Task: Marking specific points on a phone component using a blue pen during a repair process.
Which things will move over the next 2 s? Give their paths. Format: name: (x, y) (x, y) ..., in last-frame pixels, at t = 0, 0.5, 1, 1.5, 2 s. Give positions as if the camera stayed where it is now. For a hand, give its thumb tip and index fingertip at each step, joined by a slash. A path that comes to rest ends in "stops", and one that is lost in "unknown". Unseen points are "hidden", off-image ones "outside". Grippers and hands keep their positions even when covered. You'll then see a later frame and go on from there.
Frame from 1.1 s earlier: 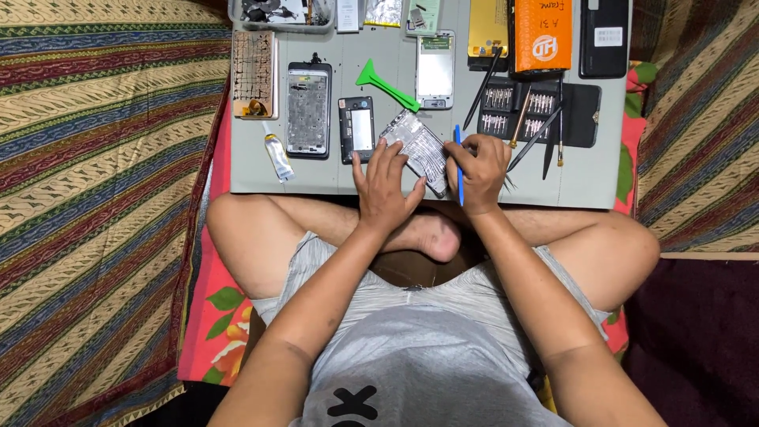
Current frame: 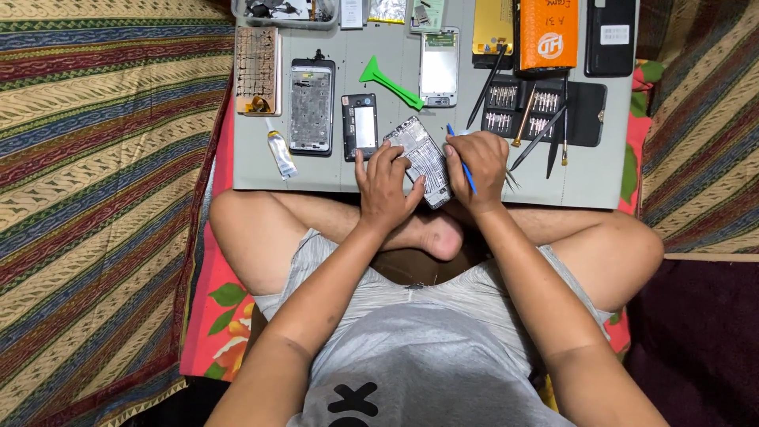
small black phone with white label: (361, 127) (361, 127) (363, 131) (364, 137) (306, 127)
left hand: (424, 176)/(408, 166) (413, 177)/(411, 157) (387, 156)/(366, 153) (374, 161)/(353, 151) (324, 149)/(298, 149)

